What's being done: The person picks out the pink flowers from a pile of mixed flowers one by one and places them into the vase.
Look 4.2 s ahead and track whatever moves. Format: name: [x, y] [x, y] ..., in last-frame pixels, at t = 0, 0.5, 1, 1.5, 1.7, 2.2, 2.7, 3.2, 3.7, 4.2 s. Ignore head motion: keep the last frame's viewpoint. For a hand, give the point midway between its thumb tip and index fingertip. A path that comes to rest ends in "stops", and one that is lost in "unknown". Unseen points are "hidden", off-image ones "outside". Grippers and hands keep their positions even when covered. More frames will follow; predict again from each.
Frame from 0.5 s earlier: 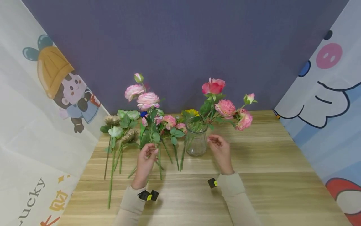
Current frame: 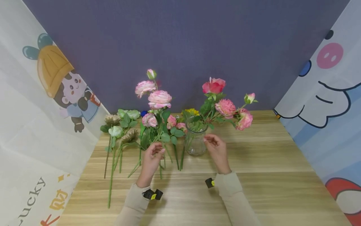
pale pink peony stem: [158, 110] [173, 110] [183, 112] [193, 113] [196, 113] [198, 113] [199, 112] [201, 110] [207, 106] [219, 97]
left hand: [165, 148] [175, 149] [182, 152] [187, 153] [188, 154] [189, 153] [189, 154] [186, 156] [176, 151] [169, 150]
right hand: [206, 139] [201, 141] [194, 141] [194, 141] [194, 142] [195, 141] [194, 140] [195, 140] [200, 136] [210, 125]

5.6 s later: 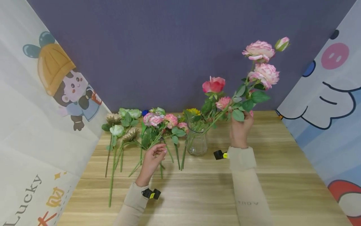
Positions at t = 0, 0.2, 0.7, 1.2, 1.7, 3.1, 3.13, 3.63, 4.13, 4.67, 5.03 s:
pale pink peony stem: [254, 85] [255, 85] [259, 85] [252, 90] [244, 96] [227, 106] [227, 106] [224, 110] [223, 108] [221, 105] [218, 104]
right hand: [234, 106] [235, 105] [239, 107] [233, 108] [227, 117] [217, 128] stops

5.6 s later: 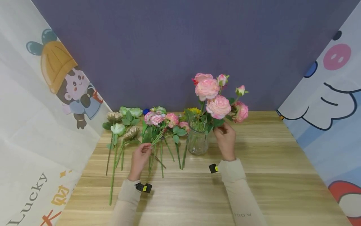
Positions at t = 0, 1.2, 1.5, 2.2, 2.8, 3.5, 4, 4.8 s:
pale pink peony stem: [213, 102] [205, 102] stops
coral pink peony stem: [170, 127] [170, 127] [169, 127] [169, 125] [167, 123] [167, 119] [168, 116] [171, 112]
left hand: [152, 147] [148, 151] [149, 152] [153, 153] [156, 152] [160, 152] [167, 152] [174, 152]
right hand: [217, 125] [219, 129] [221, 133] [219, 138] [219, 141] [217, 143] [210, 146] [195, 150]

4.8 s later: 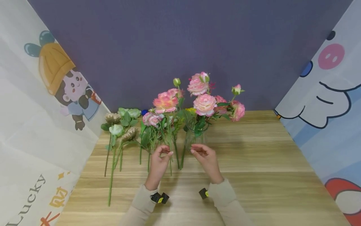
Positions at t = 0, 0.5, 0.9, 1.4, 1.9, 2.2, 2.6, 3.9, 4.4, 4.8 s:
coral pink peony stem: [169, 112] [173, 111] [180, 112] [183, 115] [187, 117] [185, 117] [199, 114] [245, 101] [263, 99] [272, 99]
left hand: [173, 152] [177, 152] [182, 154] [184, 155] [185, 154] [186, 156] [183, 155] [163, 144] [160, 143] [160, 145]
right hand: [193, 149] [184, 148] [182, 147] [184, 146] [185, 147] [187, 147] [194, 146] [224, 128] [237, 124] [243, 121]

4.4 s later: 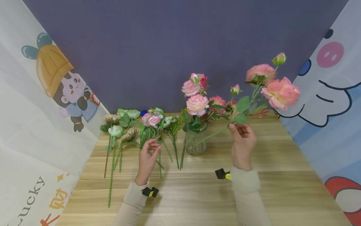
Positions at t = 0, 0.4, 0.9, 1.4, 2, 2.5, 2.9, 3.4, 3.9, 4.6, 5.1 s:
coral pink peony stem: [262, 99] [271, 99] [282, 98] [279, 95] [260, 98] [249, 100] [242, 104] [235, 107] [232, 107] stops
right hand: [236, 124] [242, 121] [247, 118] [243, 117] [230, 119] [221, 121] [217, 125] [212, 127] [209, 127] stops

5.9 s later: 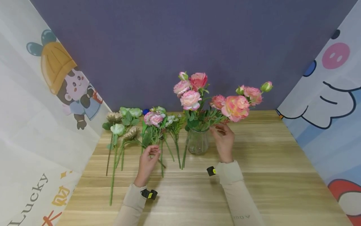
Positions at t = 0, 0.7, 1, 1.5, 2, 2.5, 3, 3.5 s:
pink peony stem: [152, 125] [152, 125] [152, 125] [152, 126] [148, 123] [145, 118] [149, 114] [162, 109]
left hand: [160, 150] [154, 155] [155, 158] [155, 161] [154, 156] [154, 154] [164, 154] [176, 155]
right hand: [215, 127] [218, 137] [217, 142] [215, 143] [214, 143] [213, 144] [202, 144] [189, 144]

